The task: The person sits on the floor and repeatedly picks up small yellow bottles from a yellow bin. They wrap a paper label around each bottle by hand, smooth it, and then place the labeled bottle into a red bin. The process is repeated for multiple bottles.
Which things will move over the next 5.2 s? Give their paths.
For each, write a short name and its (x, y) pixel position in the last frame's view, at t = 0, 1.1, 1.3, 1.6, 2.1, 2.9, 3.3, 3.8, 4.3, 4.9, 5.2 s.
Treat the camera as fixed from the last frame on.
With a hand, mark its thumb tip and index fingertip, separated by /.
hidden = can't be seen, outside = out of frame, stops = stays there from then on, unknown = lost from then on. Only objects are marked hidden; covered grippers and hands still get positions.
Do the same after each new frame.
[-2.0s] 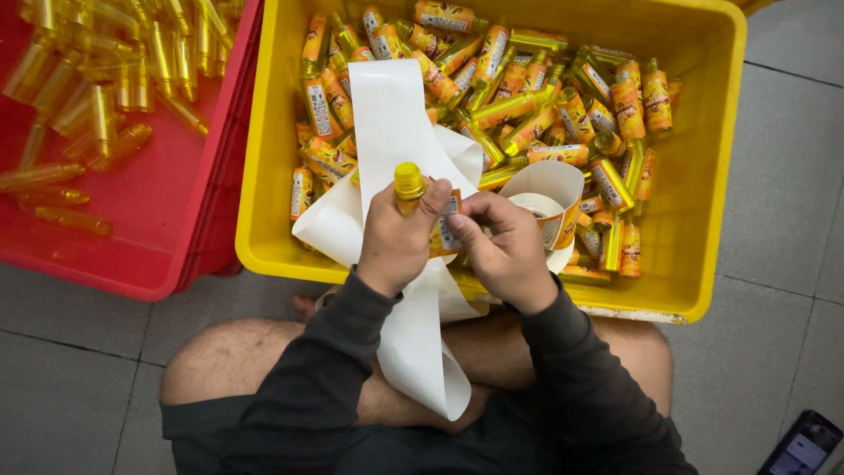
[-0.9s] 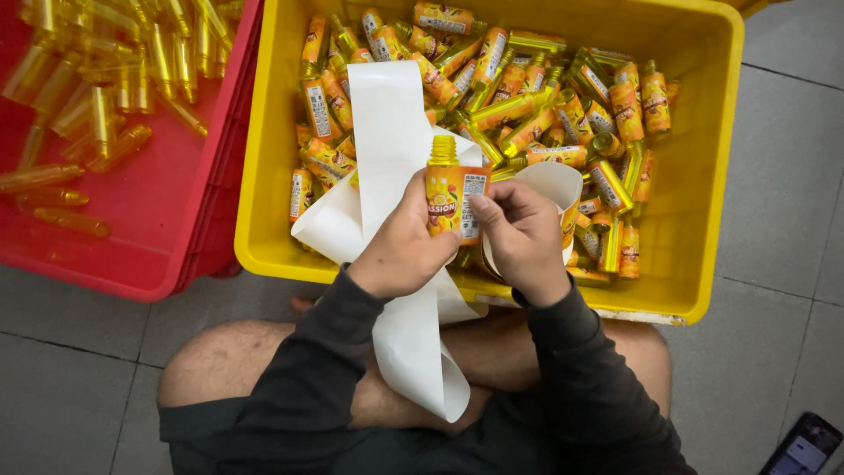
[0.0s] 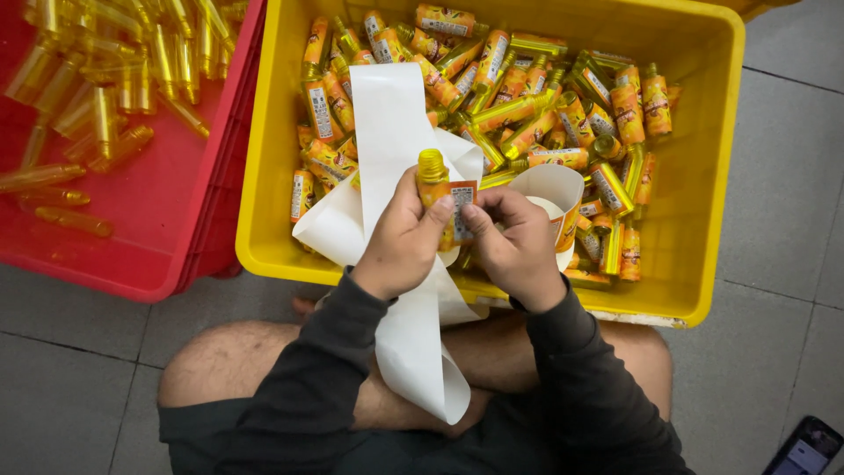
small yellow bottle with orange label: (437, 198) (422, 196) (429, 191) (458, 189) (465, 202) (455, 202) (461, 206) (458, 211) (461, 209) (437, 206) (500, 127)
left hand: (441, 198)/(448, 176) (429, 197)/(423, 174) (419, 189)/(424, 164) (454, 209)/(448, 163) (461, 214)/(455, 178) (459, 214)/(443, 180) (450, 212)/(446, 190) (458, 211)/(447, 195) (458, 204)/(453, 198) (415, 192)/(437, 188) (393, 165)/(407, 143)
right hand: (466, 210)/(467, 215) (454, 216)/(462, 188) (437, 230)/(454, 183) (471, 212)/(495, 170) (508, 211)/(515, 155) (479, 217)/(494, 162) (483, 212)/(497, 160) (484, 211)/(490, 174) (479, 210)/(488, 184) (488, 201)/(473, 180) (525, 173)/(535, 151)

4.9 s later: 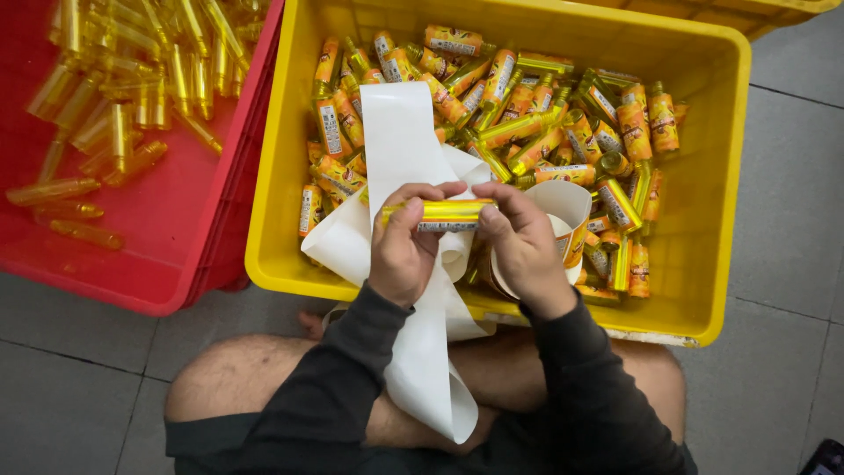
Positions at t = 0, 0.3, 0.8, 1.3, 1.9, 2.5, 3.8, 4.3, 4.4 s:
small yellow bottle with orange label: (439, 215) (502, 139) (464, 62) stops
long label strip with white backing: (409, 237) (409, 237) (408, 248) (336, 191) (480, 294) (444, 258) (419, 236) (401, 254) (401, 254)
orange printed label: hidden hidden hidden hidden (466, 305) (442, 273) (552, 170) (35, 207) outside
left hand: (418, 199)/(439, 196) (396, 173)/(410, 152) (414, 215)/(374, 159) (243, 174)/(228, 127) (444, 326)/(443, 277) (418, 296)/(430, 293) (299, 278)/(315, 214) (46, 246)/(30, 199) outside
right hand: (489, 210)/(475, 189) (526, 183)/(536, 162) (499, 242)/(511, 174) (572, 236)/(562, 230) (669, 227)/(663, 244) (439, 297)/(442, 276) (597, 181)/(573, 211) (96, 236)/(59, 210) (37, 250)/outside

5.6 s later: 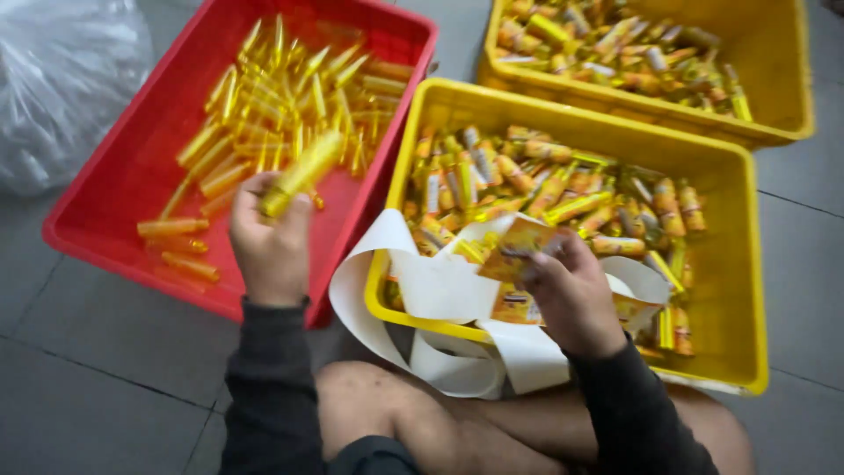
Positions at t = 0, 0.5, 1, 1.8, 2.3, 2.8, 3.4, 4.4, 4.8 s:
small yellow bottle: (302, 173) (532, 264) (522, 252) (527, 248) (520, 245) (528, 253) (535, 256) (544, 257) (542, 261)
orange printed label: (524, 251) (612, 288) (584, 292) stops
left hand: (306, 199)/(281, 179) (533, 273)/(518, 246) (527, 257)/(519, 233) (528, 265)/(515, 228) (528, 260)/(512, 229) (528, 258)/(518, 228) (538, 256)/(538, 232) (547, 258)/(549, 240) (546, 269)/(540, 239)
right hand: (537, 257)/(550, 260) (616, 297)/(629, 281) (583, 301)/(593, 280) (594, 285)/(598, 272) stops

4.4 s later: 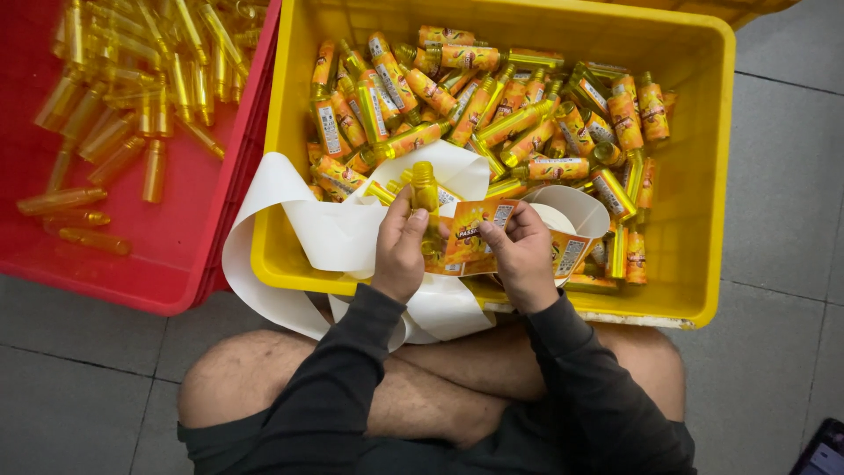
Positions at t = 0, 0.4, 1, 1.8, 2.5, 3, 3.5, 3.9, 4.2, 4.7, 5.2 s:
small yellow bottle: (426, 206) (433, 209) (435, 208) (442, 214) (444, 216) (449, 219) (449, 222) (446, 224) stops
orange printed label: (479, 230) (479, 232) (480, 230) (475, 232) (474, 232) (473, 232) (471, 230) (466, 232) (465, 231) (462, 233) (459, 234)
left hand: (418, 208)/(430, 186) (429, 219)/(429, 185) (423, 217)/(422, 181) (422, 217)/(429, 185) (423, 221)/(434, 189) (425, 223)/(440, 190) (462, 245)/(463, 199) (456, 231)/(462, 205) (458, 236)/(459, 203) (449, 221)/(460, 200) (448, 220)/(457, 203)
right hand: (483, 222)/(492, 210) (484, 222)/(491, 211) (482, 222)/(493, 209) (475, 226)/(487, 211) (475, 227)/(485, 211) (472, 226)/(483, 211) (470, 227)/(480, 209) stops

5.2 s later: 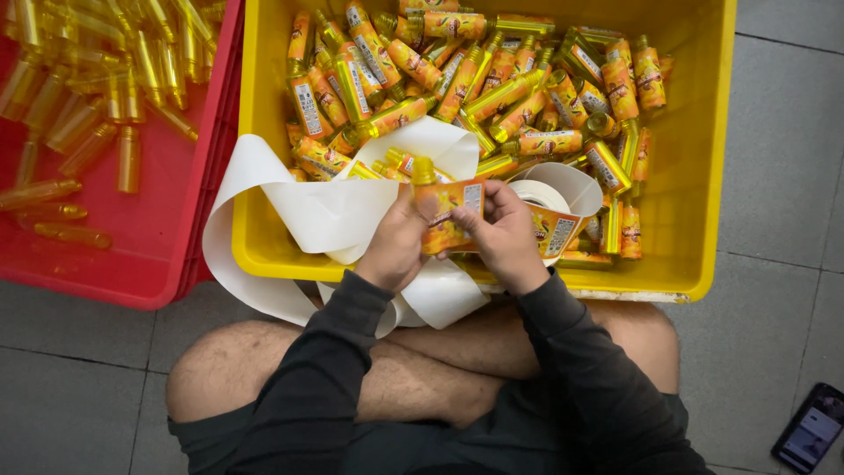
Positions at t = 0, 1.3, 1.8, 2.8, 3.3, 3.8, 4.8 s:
small yellow bottle: (429, 205) (443, 199) (451, 208) (452, 203) stops
orange printed label: (448, 214) (465, 195) (466, 189) (467, 190) (464, 191) (464, 192) (466, 198)
left hand: (436, 200)/(446, 182) (449, 216)/(434, 178) (448, 217)/(437, 188) (441, 214)/(443, 183) (447, 211)/(442, 183) stops
right hand: (456, 209)/(466, 191) (467, 212)/(501, 174) (470, 208)/(512, 173) (484, 208)/(476, 173) (486, 207)/(480, 170) (473, 211)/(480, 177) (474, 207)/(494, 161)

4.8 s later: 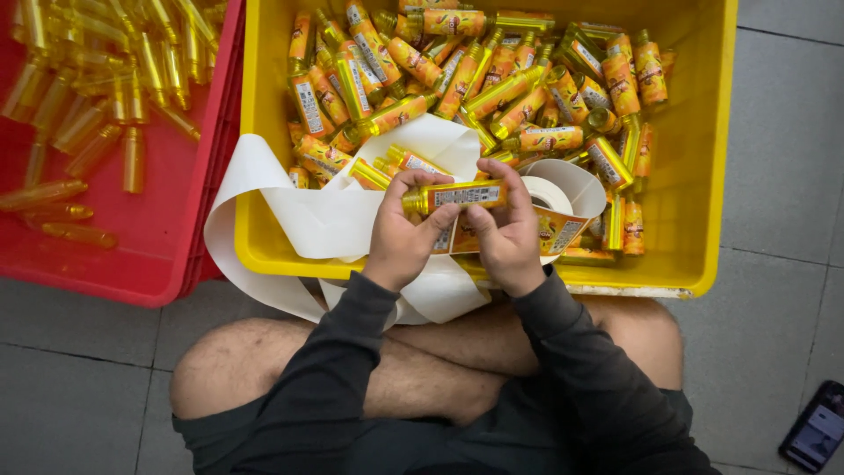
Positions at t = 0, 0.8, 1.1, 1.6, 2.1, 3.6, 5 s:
long label strip with white backing: (373, 227) (373, 227) (373, 227) (373, 227) (373, 227) (385, 215) (230, 268)
left hand: (451, 208)/(431, 183) (444, 201)/(429, 182) (452, 208)/(431, 187) (450, 211)/(433, 179) (446, 207)/(434, 183) (368, 237)/(380, 216) (328, 300)/(316, 219)
right hand: (473, 206)/(492, 159) (477, 203)/(486, 163) (467, 208)/(484, 167) (482, 203)/(489, 162) (485, 200)/(486, 170) (359, 248)/(392, 224) (357, 256)/(348, 234)

